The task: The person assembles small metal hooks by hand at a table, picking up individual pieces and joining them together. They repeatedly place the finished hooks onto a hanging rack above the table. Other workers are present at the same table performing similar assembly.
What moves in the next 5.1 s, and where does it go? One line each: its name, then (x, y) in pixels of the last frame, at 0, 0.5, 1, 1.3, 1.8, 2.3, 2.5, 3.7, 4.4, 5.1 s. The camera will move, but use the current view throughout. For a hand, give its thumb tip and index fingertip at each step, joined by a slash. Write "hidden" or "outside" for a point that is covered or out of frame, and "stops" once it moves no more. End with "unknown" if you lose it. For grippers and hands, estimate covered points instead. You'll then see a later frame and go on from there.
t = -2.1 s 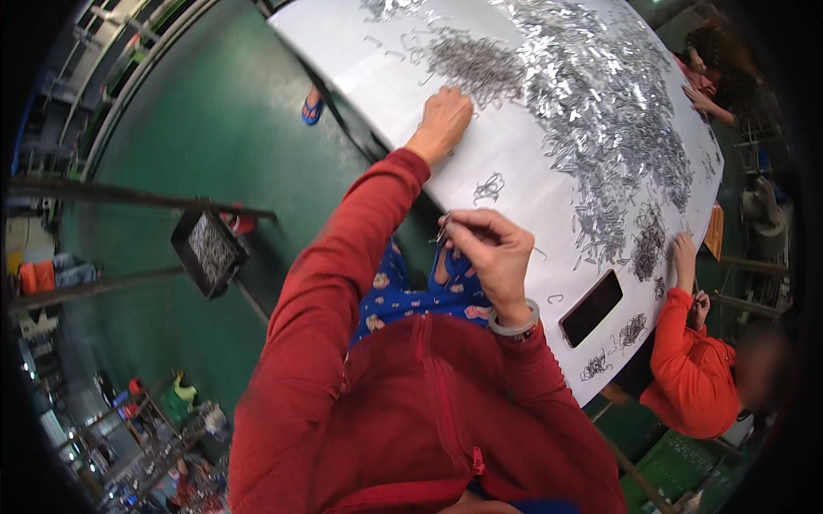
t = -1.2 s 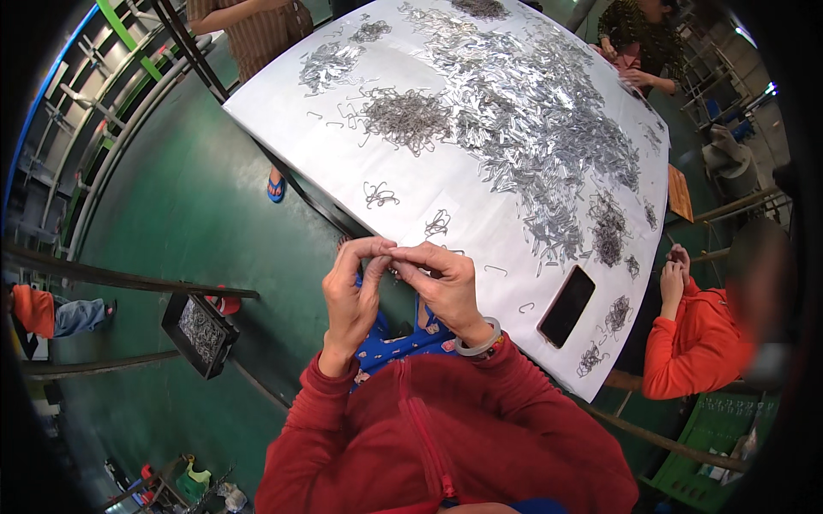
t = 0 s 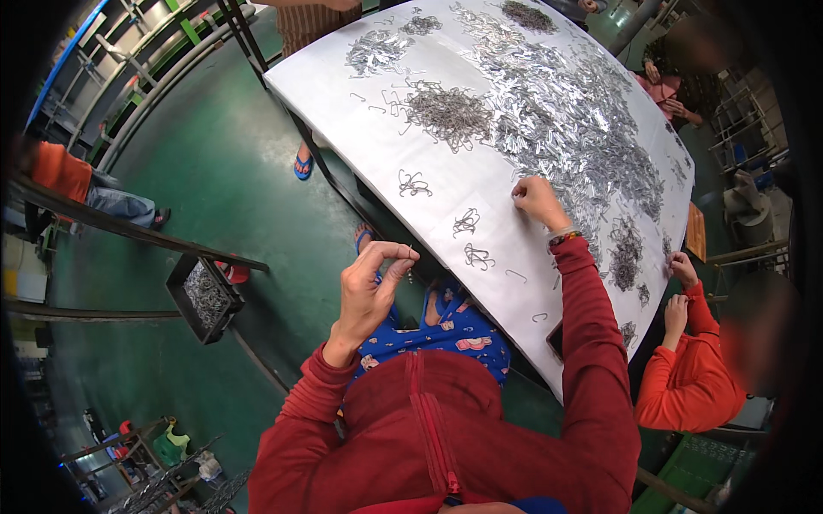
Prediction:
long chain of metal hooks and clips: (410, 267) (422, 258) (427, 247) (424, 249) (408, 260) (402, 267) (400, 264) (412, 232) (401, 242) (413, 245)
left hand: (407, 260)/(407, 254) (417, 258)/(418, 253) (420, 255)/(420, 249) (411, 252)/(407, 237) (417, 137)/(413, 136) (404, 165)/(405, 152) (401, 191)/(399, 183) (400, 236)/(397, 231) (395, 249)/(398, 241) (404, 255)/(403, 245)
right hand: (519, 198)/(517, 192) (466, 197)/(466, 194) (435, 238)/(430, 225) (430, 236)/(430, 225) (426, 246)/(426, 233) (417, 244)/(415, 236) (415, 241)/(412, 231) (434, 229)/(432, 212) (504, 200)/(499, 193) (416, 239)/(415, 224)

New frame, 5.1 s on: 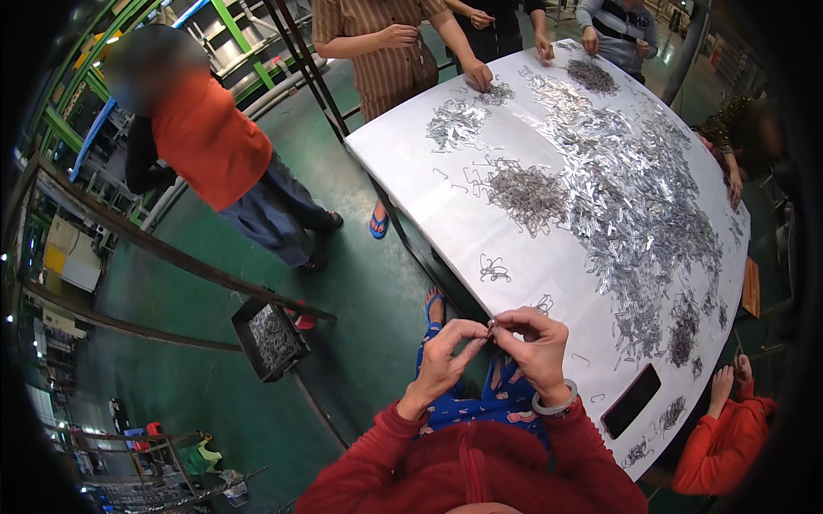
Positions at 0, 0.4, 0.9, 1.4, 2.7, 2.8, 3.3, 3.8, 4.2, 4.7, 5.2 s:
long chain of metal hooks and clips: (491, 334) (488, 339) (492, 376) (489, 375) (487, 346) (491, 344) (498, 340) (496, 346) (495, 336) (491, 325) (493, 321)
left hand: (482, 341)/(482, 332) (446, 198)/(449, 192) (483, 239)/(487, 233) (502, 250)/(503, 243) (484, 340)/(483, 333) (488, 342)/(487, 335) (484, 344)/(487, 343) (488, 347)/(492, 342) (487, 340)/(487, 334) (482, 327)/(481, 323) (494, 233)/(500, 226)
right hand: (496, 330)/(496, 317) (494, 355)/(495, 343) (497, 381)/(498, 373) (492, 381)/(494, 372) (494, 343)/(493, 331) (497, 344)/(497, 331) (534, 325)/(533, 310) (594, 265)/(589, 260) (519, 315)/(519, 303) (500, 327)/(500, 313) (498, 324)/(497, 312)

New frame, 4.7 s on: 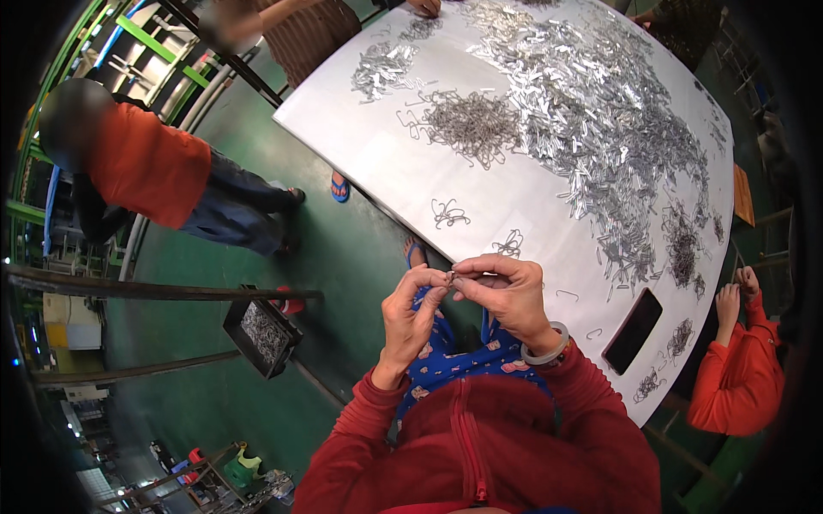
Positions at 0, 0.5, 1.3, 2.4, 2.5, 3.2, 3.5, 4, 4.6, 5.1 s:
long chain of metal hooks and clips: (450, 281) (447, 280) (435, 309) (443, 293) (449, 297) (425, 318) (433, 316) (456, 298) (451, 309) (451, 315)
left hand: (443, 285)/(440, 280) (442, 175)/(447, 166) (460, 152)/(461, 150) (435, 290)/(433, 288) (433, 288)/(431, 288) (414, 297)/(417, 290) (443, 287)/(442, 278) (448, 296)/(446, 287) (455, 162)/(451, 158) (411, 162)/(411, 159)
right hand: (460, 283)/(456, 268) (455, 282)/(449, 269) (454, 300)/(448, 289) (463, 286)/(457, 271) (471, 279)/(464, 264) (548, 183)/(538, 167) (475, 256)/(459, 234) (467, 296)/(461, 286) (460, 312)/(453, 302) (461, 314)/(450, 303)

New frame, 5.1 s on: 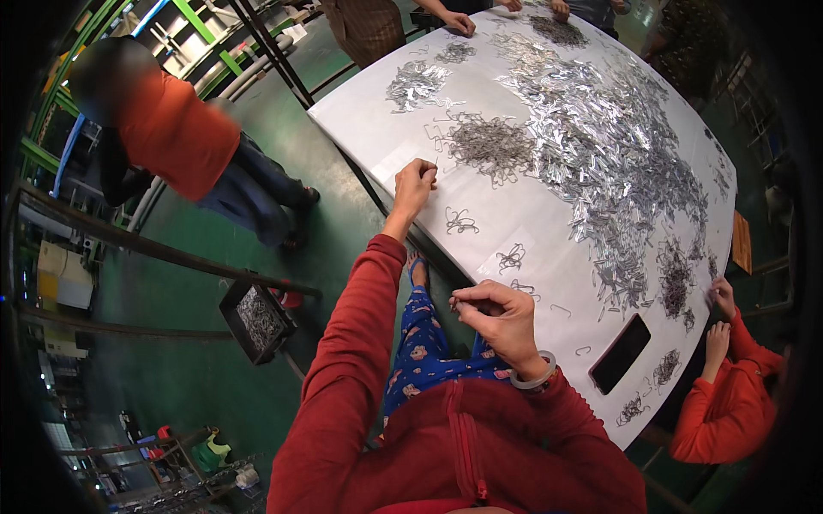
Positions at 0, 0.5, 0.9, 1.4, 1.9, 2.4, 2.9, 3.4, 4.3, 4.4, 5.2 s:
long chain of metal hooks and clips: (454, 306) (450, 302) (454, 300) (449, 274) (443, 273) (446, 283) (455, 285) (482, 271) (474, 281) (472, 283) (451, 309)
left hand: (432, 172)/(432, 170) (443, 296)/(443, 287) (448, 290)/(447, 283) (447, 276)/(447, 265) (444, 273)/(443, 262) (450, 281)/(447, 270) (456, 283)/(455, 273) (469, 286)/(468, 273) (465, 289)/(464, 278) (462, 291)/(461, 279) (460, 178)/(461, 169)
right hand: (463, 306)/(454, 293) (461, 299)/(457, 286) (470, 294)/(464, 279) (581, 226)/(580, 226) (584, 228)/(584, 228) (566, 214)/(562, 211) (516, 228)/(509, 216) (491, 254)/(491, 222) (480, 269)/(477, 261) (479, 273)/(478, 265) (479, 285)/(477, 277)

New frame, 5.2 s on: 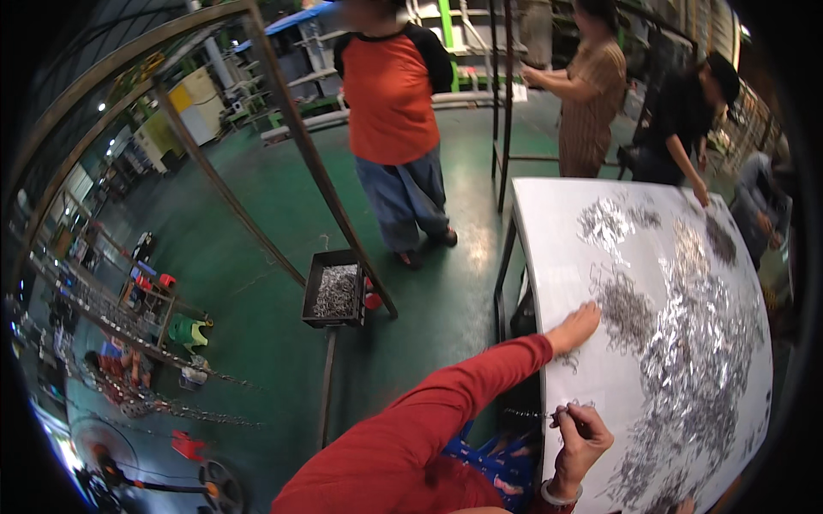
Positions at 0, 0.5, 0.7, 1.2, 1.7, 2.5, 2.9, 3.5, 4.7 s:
long chain of metal hooks and clips: (530, 415) (502, 410) (523, 397) (484, 385) (280, 484) (116, 469) (93, 440) (80, 375) hidden
left hand: (586, 322)/(591, 315) (545, 381)/(549, 375) (544, 384)/(546, 376) (520, 307)/(523, 288) (118, 314)/(139, 308) unknown
right hand: (561, 412)/(566, 406) (555, 391)/(558, 380) (552, 385)/(556, 371) (628, 328)/(637, 304) (531, 344)/(527, 335) (527, 339)/(527, 329) (522, 343)/(525, 334) (525, 339)/(528, 333) (641, 401)/(641, 398)

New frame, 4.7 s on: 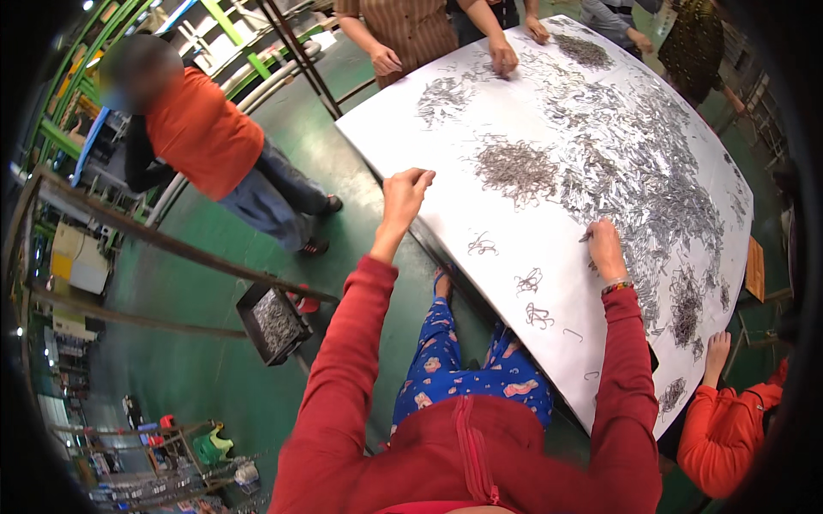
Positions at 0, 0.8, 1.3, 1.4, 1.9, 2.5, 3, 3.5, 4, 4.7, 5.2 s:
short chain of metal hooks and clips: hidden (538, 271) (522, 269) (517, 269) (482, 265) (493, 283) (483, 283) (508, 263) (496, 292) (481, 285) (446, 295)
left hand: (432, 172)/(428, 177) (494, 223)/(497, 222) (517, 263)/(518, 258) (512, 264)/(515, 259) (479, 271)/(482, 269) (485, 288)/(486, 283) (474, 292)/(473, 285) (466, 171)/(464, 170) (446, 202)/(447, 202) (477, 293)/(478, 285) (440, 295)/(440, 291)
right hand: (591, 233)/(590, 230) (542, 268)/(541, 264) (522, 276)/(527, 261) (517, 280)/(528, 252) (590, 243)/(586, 239) (522, 271)/(527, 238) (493, 280)/(497, 263) (518, 260)/(522, 250) (510, 283)/(510, 274) (488, 296)/(487, 282) (576, 246)/(571, 231)

